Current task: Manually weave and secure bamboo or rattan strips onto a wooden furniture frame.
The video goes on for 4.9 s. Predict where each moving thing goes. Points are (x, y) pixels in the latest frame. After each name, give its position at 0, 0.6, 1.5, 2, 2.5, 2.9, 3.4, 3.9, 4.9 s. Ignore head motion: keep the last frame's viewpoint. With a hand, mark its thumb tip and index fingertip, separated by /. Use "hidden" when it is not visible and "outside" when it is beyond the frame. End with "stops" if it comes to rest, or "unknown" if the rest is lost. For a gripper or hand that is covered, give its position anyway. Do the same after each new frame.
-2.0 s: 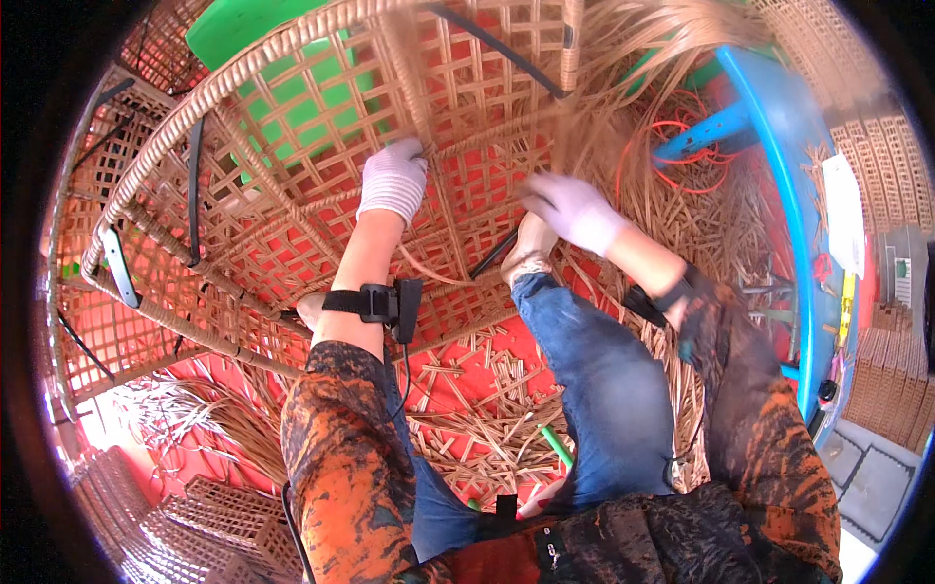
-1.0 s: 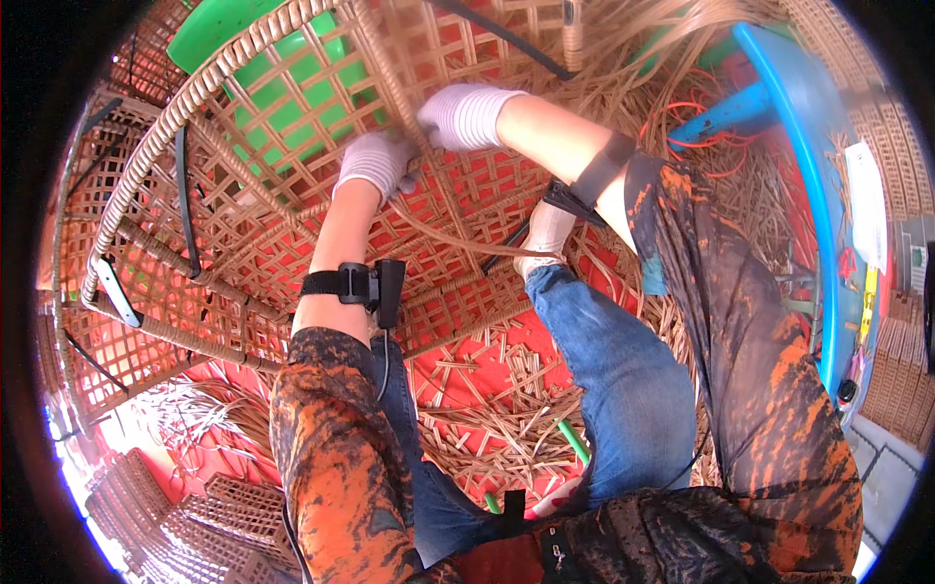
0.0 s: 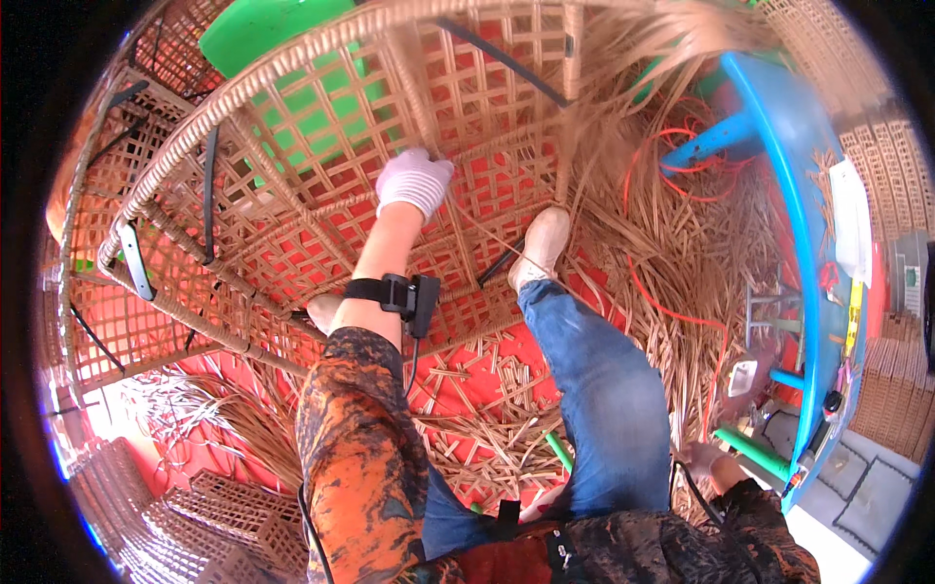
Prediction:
woven rattan chair frame: (373, 175) (363, 183) stops
long tan rattan strip: (526, 258) (430, 177) (436, 239) (449, 240) (450, 245) (451, 241) (440, 250) (567, 295) (462, 332)
left hand: (433, 168)/(407, 172) (429, 182)/(414, 172) (418, 198)/(412, 194) (421, 194)/(425, 199) (422, 193)/(422, 197) (437, 188)/(444, 197) (450, 188)/(437, 199) (426, 185)/(436, 183) (443, 193)/(430, 195)
right hand: (683, 454)/(677, 445) (445, 176)/(450, 178) (427, 180)/(422, 178) (439, 181)/(426, 181) (438, 184)/(447, 186) (449, 172)/(454, 186) (463, 311)/(476, 299) (694, 332)/(705, 324) (543, 440)/(543, 423)

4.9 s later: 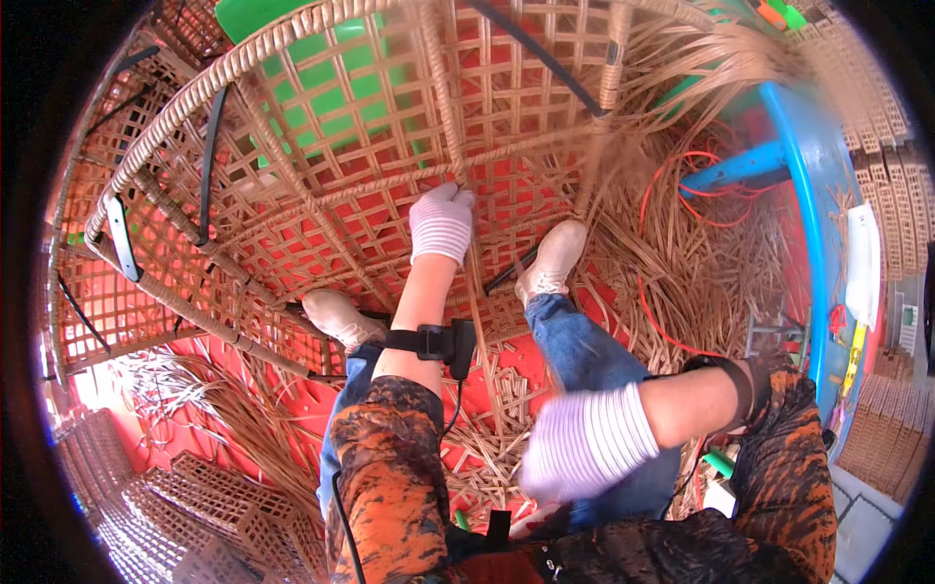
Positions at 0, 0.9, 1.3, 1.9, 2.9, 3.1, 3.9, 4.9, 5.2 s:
long tan rattan strip: (482, 343) (501, 328) (548, 319) (478, 386) (501, 279) (502, 283) (570, 278) (553, 320) (515, 295)
left hand: (472, 190)/(457, 191) (486, 198)/(463, 198) (459, 196)/(469, 203) (450, 210)/(456, 208) (459, 202)/(469, 207) (463, 197)/(470, 212) (461, 215)/(465, 210) (451, 222)/(452, 214) (460, 216)/(464, 221)
right hand: (557, 464)/(559, 446) (547, 460)/(552, 442) (489, 202)/(476, 195) (516, 366)/(510, 364) (510, 206)/(500, 203) (474, 210)/(464, 205) (497, 213)/(486, 206) (751, 318)/(763, 316) (528, 220)/(512, 199)

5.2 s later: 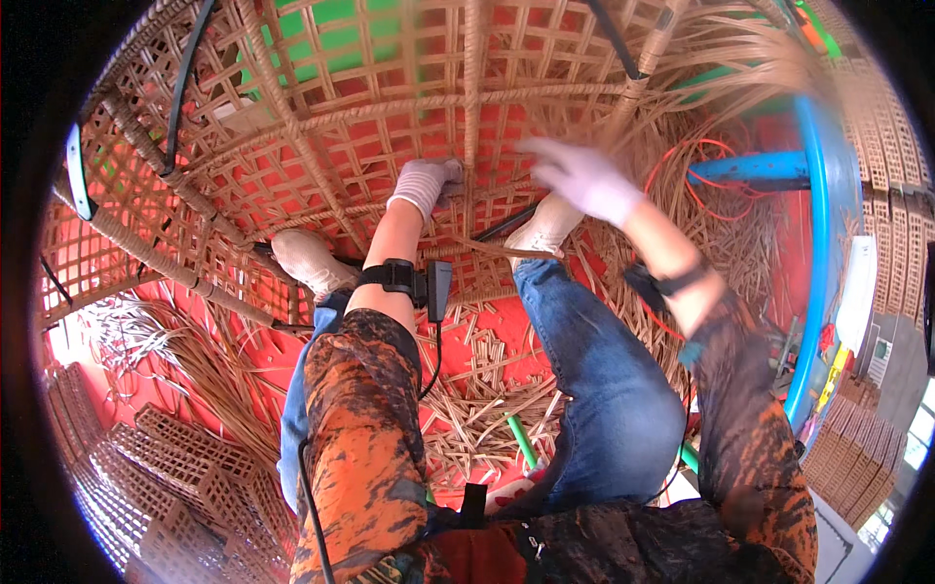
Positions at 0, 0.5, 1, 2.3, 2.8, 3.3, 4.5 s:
long tan rattan strip: (508, 251) (510, 242) (486, 252) (607, 264) (489, 262) (468, 242) (472, 373)
left hand: (459, 159)/(462, 165) (455, 155)/(460, 164) (454, 171)/(455, 162) (484, 171)/(459, 166) (447, 176)/(448, 165) (450, 175)/(447, 169) (453, 183)/(455, 173)
right hand: (539, 171)/(524, 146) (488, 186)/(484, 178) (510, 260)/(504, 257) (699, 346)/(707, 349) (632, 238)/(632, 228) (472, 167)/(456, 162) (545, 387)/(549, 386)

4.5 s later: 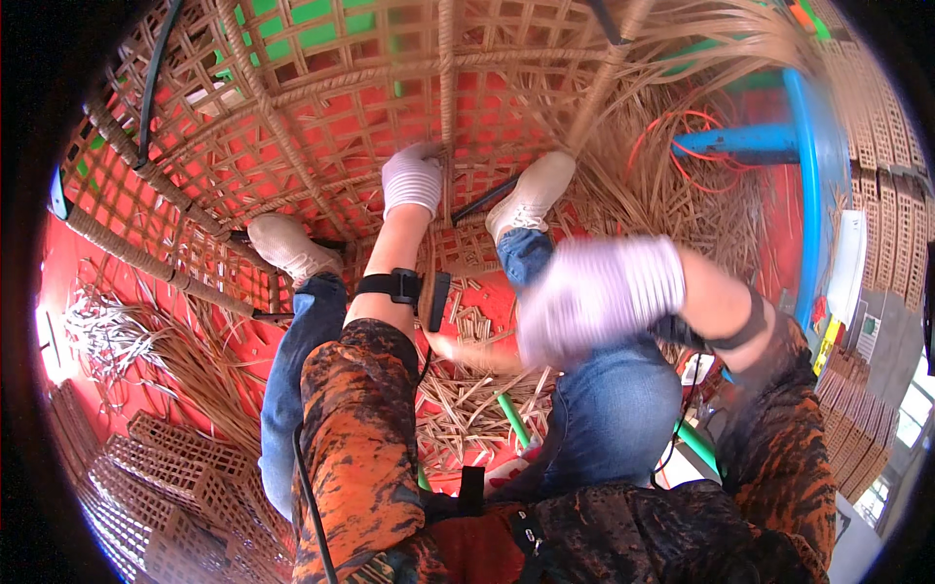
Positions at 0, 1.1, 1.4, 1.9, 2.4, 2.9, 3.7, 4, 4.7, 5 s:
long tan rattan strip: (460, 350) (455, 165) (461, 231) (495, 224) (491, 230) (493, 255) (485, 208) (506, 236) (581, 415) (495, 399)
left hand: (434, 157)/(436, 147) (410, 165)/(403, 179) (433, 172)/(431, 185) (469, 177)/(459, 166) (447, 159)/(447, 163) (444, 168)/(441, 186) (466, 172)/(453, 182) (464, 170)/(444, 171) (444, 179)/(441, 190) (433, 170)/(445, 184)
right hand: (538, 360)/(542, 359) (471, 182)/(480, 175) (495, 197)/(499, 189) (469, 330)/(472, 322) (459, 352)/(461, 345) (480, 175)/(475, 180) (490, 228)/(505, 229) (489, 376)/(502, 361) (456, 172)/(453, 181) (462, 174)/(466, 175)

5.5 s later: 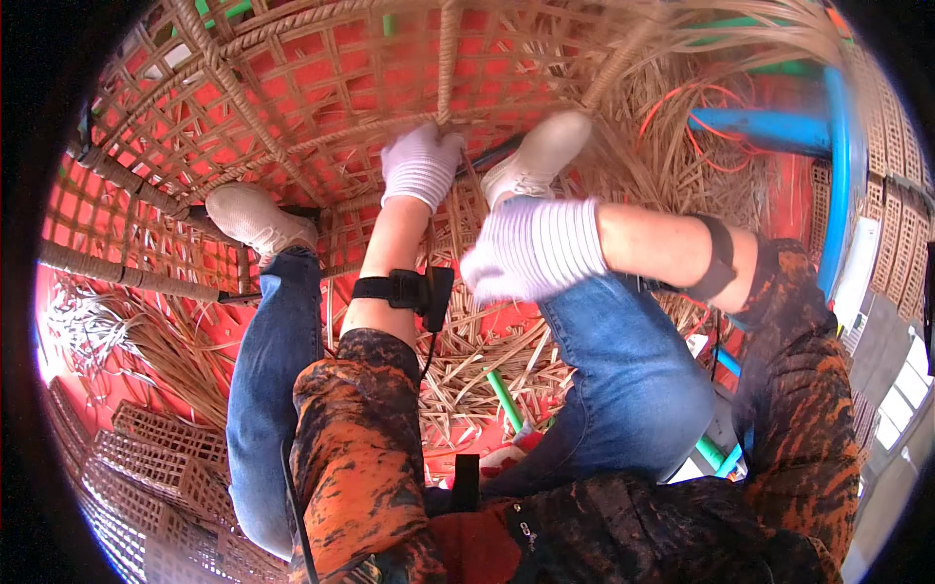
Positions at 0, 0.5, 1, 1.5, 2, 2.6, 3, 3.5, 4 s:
woven rattan chair frame: (330, 15) (333, 5) (346, 44) stops
long tan rattan strip: (475, 182) (466, 259) (475, 275) (441, 224) (438, 259) (469, 271) (464, 260) (442, 266) (463, 246)
left hand: (456, 133)/(439, 138) (443, 130)/(440, 132) (416, 134)/(419, 132) (418, 139)/(420, 154) (424, 143)/(417, 142) (421, 148)/(423, 165) (426, 150)/(425, 168) (429, 156)/(429, 152) (417, 152)/(424, 158)
right hand: (483, 296)/(491, 282) (517, 359)/(525, 342) (473, 198)/(472, 195) (446, 152)/(452, 148) (473, 355)/(482, 346) (435, 154)/(435, 144) (448, 158)/(460, 150) (472, 353)/(482, 337) (441, 154)/(436, 149)

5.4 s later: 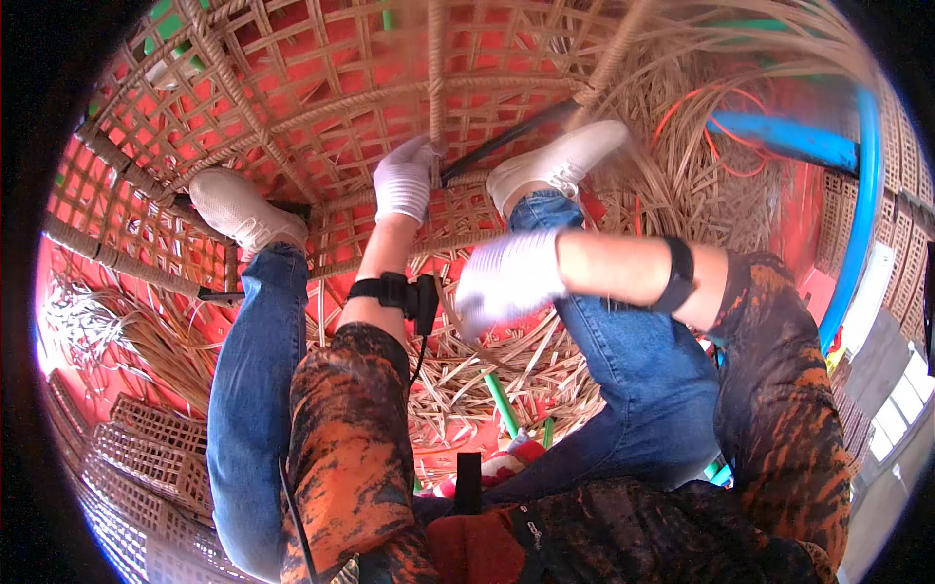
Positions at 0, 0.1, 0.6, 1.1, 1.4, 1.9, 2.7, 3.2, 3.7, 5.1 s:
long tan rattan strip: (475, 343) (487, 309) (445, 219) (468, 283) (445, 166) (436, 231) (439, 198) (437, 245) (443, 235) (427, 184)
left hand: (424, 150)/(417, 144) (417, 144)/(418, 139) (416, 142)/(420, 147) (419, 149)/(423, 145) (430, 138)/(417, 149) (429, 159)/(420, 154) (430, 152)/(425, 158) (418, 164)/(427, 161) (421, 158)/(430, 176) (415, 163)/(399, 177)
right hand: (463, 316)/(478, 303) (463, 209)/(464, 203) (452, 179)/(460, 177) (461, 166)/(460, 156) (441, 152)/(443, 144) (456, 272)/(465, 263) (454, 213)/(467, 205) (460, 154)/(449, 142) (441, 167)/(447, 154) (457, 190)/(462, 185)

